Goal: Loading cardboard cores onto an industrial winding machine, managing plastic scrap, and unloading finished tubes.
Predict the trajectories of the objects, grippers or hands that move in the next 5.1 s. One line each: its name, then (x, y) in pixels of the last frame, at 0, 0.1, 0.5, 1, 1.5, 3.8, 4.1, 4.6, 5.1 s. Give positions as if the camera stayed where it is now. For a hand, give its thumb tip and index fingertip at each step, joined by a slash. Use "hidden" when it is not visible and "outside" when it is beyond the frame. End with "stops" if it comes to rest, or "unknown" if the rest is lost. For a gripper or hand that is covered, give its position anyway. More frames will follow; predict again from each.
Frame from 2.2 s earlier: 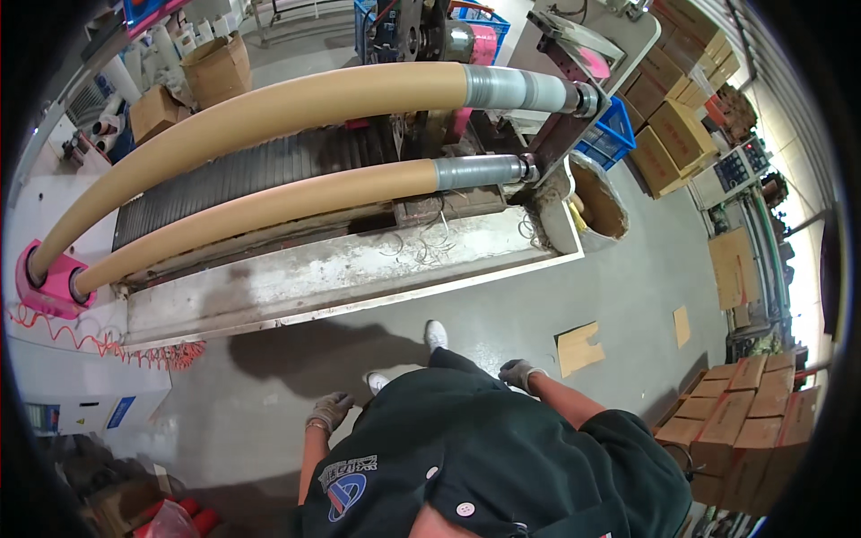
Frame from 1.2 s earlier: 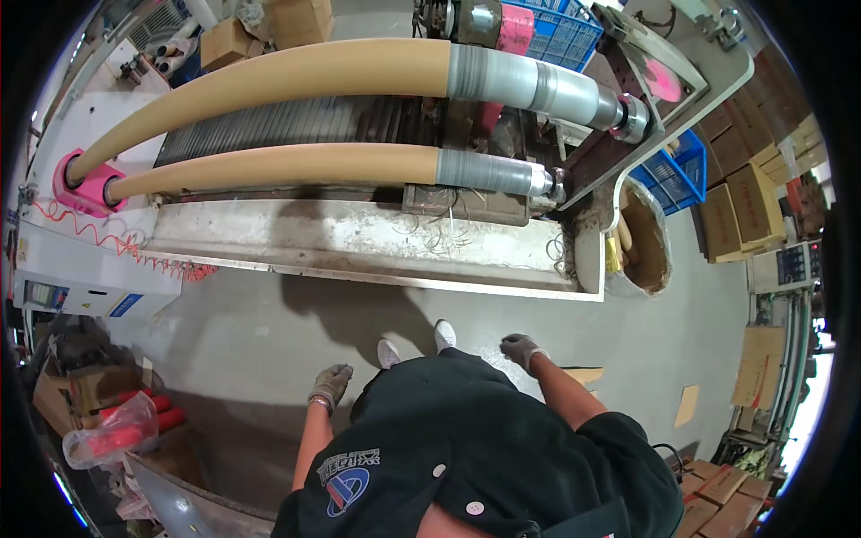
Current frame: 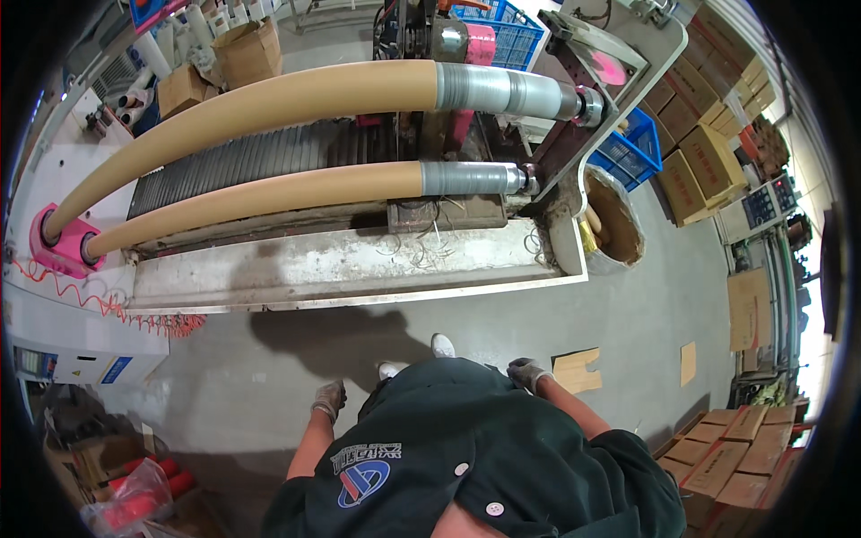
left hand: (341, 382)/(342, 389) (340, 389)/(341, 396) (343, 386)/(345, 395) (346, 384)/(348, 393) (349, 385)/(351, 393) (388, 429)/(391, 437) (358, 482)/(354, 490) outside outside
right hand: (506, 370)/(506, 368) (508, 372)/(508, 371) (504, 366)/(505, 366) (509, 372)/(507, 374) (504, 366)/(504, 366) (490, 304)/(489, 304) (438, 288)/(438, 288) (408, 319)/(408, 317) (375, 372)/(374, 368)

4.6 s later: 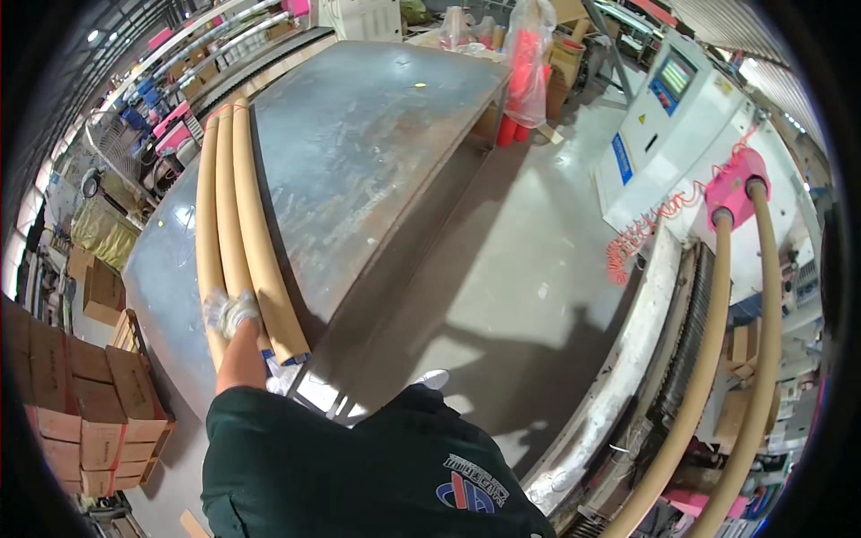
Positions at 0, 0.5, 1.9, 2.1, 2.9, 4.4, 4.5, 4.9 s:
wide cardboard tube section: hidden hidden (700, 514) (700, 514) outside outside stops
narrow cardboard tube section: hidden hidden (647, 497) (647, 497) (647, 497) outside outside outside
left hand: (247, 292)/(216, 288) (251, 324)/(231, 316) (474, 322)/(481, 301) (477, 331)/(473, 328) (540, 320)/(535, 319) (518, 324)/(511, 319) (516, 324)/(509, 318) (501, 344)/(491, 342)
right hand: (512, 467)/(512, 466) (508, 421)/(507, 420) (478, 513)/(475, 510) (521, 509)/(521, 508) outside outside outside outside

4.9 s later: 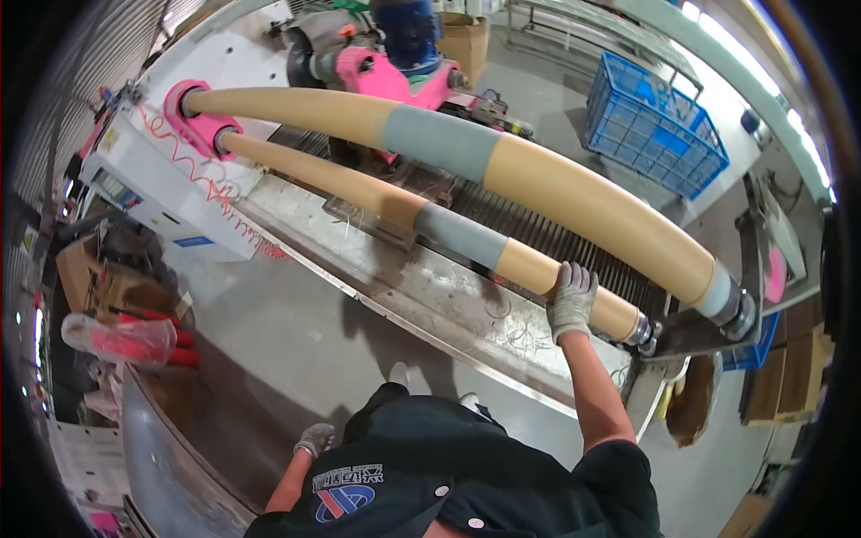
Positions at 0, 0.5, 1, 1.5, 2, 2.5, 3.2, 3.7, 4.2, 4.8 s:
wide cardboard tube section: (336, 114) (364, 119) (399, 128) (376, 118) (359, 114) (417, 126) (442, 138) (442, 138) (442, 138) (420, 137)
narrow cardboard tube section: (568, 288) (600, 301) stops
narrow cardboard tube section: (377, 196) (377, 196) (377, 196) (377, 196) (377, 196) (377, 196) (388, 202) (448, 225) (428, 223) (428, 222)
left hand: (336, 427)/(337, 435) (324, 368)/(328, 371) (294, 345)/(295, 351) (309, 342)/(309, 346) (309, 353)/(312, 358) (306, 350)/(306, 355) (292, 356)/(292, 360) (301, 365)/(302, 372) (322, 350)/(322, 355) (318, 386)/(318, 392)
right hand: (552, 294)/(563, 262) (360, 162)/(343, 114) (424, 161)/(426, 100) (383, 150)/(376, 93) (363, 140)/(355, 91) (429, 157)/(416, 95) (414, 229)/(420, 194) (467, 253)/(469, 214) (436, 261)/(430, 234) (423, 165)/(427, 108)

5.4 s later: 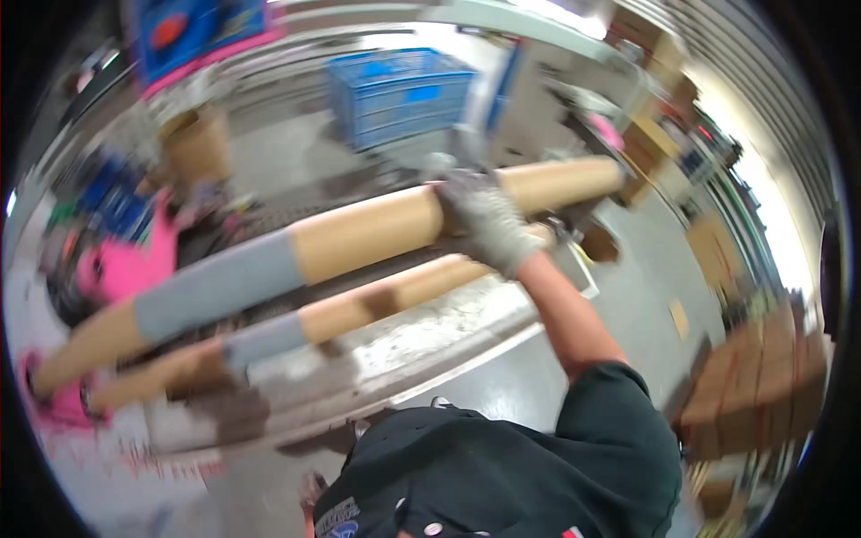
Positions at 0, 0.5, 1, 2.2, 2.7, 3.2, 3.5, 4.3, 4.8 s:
wide cardboard tube section: (562, 182) (562, 182) (562, 182) (562, 182) (562, 182) (562, 182) (562, 182) (593, 190) (619, 190)
wide cardboard tube section: (390, 226) (408, 221) (409, 222) (415, 217) (412, 216) (427, 217) (437, 213) (436, 222) (511, 199)
wide cardboard tube section: (105, 339) (105, 339) (105, 339) (105, 339) (112, 325) (160, 307) (160, 307) (160, 307) (281, 258)
wide cardboard tube section: hidden hidden hidden (44, 379) (44, 379) (51, 369) (51, 362) (77, 345) (109, 325)
left hand: (319, 482)/(319, 481) (323, 470)/(322, 470) (328, 477)/(331, 482) (122, 354)/(137, 350) (119, 320)/(138, 304) (58, 371)/(75, 372) (55, 350)/(68, 348) (74, 335)/(91, 333) (120, 301)/(141, 306)
right hand: (443, 240)/(439, 188) (423, 254)/(425, 195) (449, 238)/(451, 187) (446, 212)/(446, 179) (460, 224)/(468, 182) (481, 219)/(495, 187) (496, 225)/(523, 198) (585, 192)/(556, 187) (605, 184)/(580, 176)

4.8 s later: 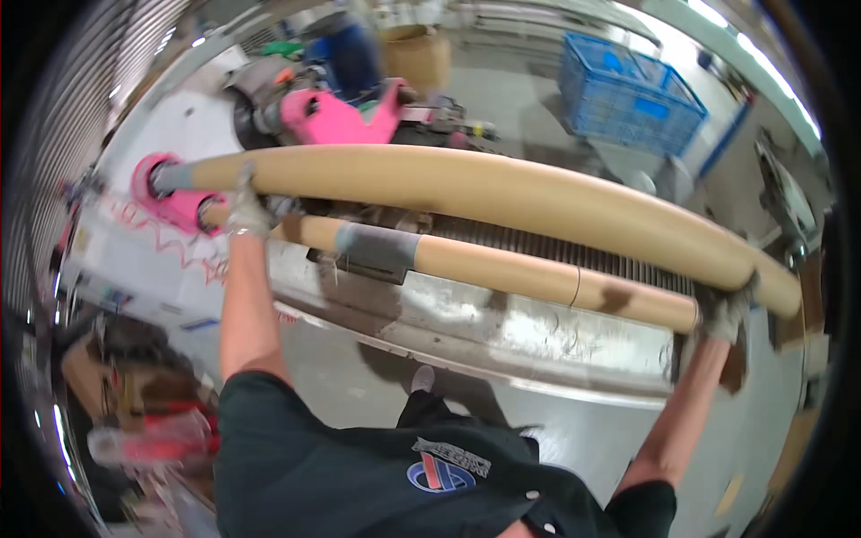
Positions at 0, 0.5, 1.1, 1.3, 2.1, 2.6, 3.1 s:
wide cardboard tube section: (767, 282) (803, 288) (816, 352) (796, 337) hidden hidden hidden
wide cardboard tube section: (659, 231) (734, 255) (778, 327) (758, 344) hidden hidden hidden
wide cardboard tube section: (404, 179) (627, 217) (783, 307) (783, 335) hidden hidden hidden
wide cardboard tube section: (226, 172) (390, 178) (781, 281) (806, 312) hidden hidden hidden
narrow cardboard tube section: (639, 301) (639, 301) (639, 301) (639, 301) (639, 301) (636, 291) (647, 329)
left hand: (247, 160)/(268, 171) (371, 167)/(383, 176) (773, 275)/(750, 251) (771, 323)/(768, 315) (575, 437)/(573, 434) (331, 324)/(336, 329) (242, 216)/(255, 216)
right hand: (758, 269)/(738, 246) (803, 285)/(787, 271) (813, 345)/(807, 336) (785, 337)/(781, 334) (668, 376)/(661, 376) (668, 290)/(637, 280) (627, 313)/(630, 303)

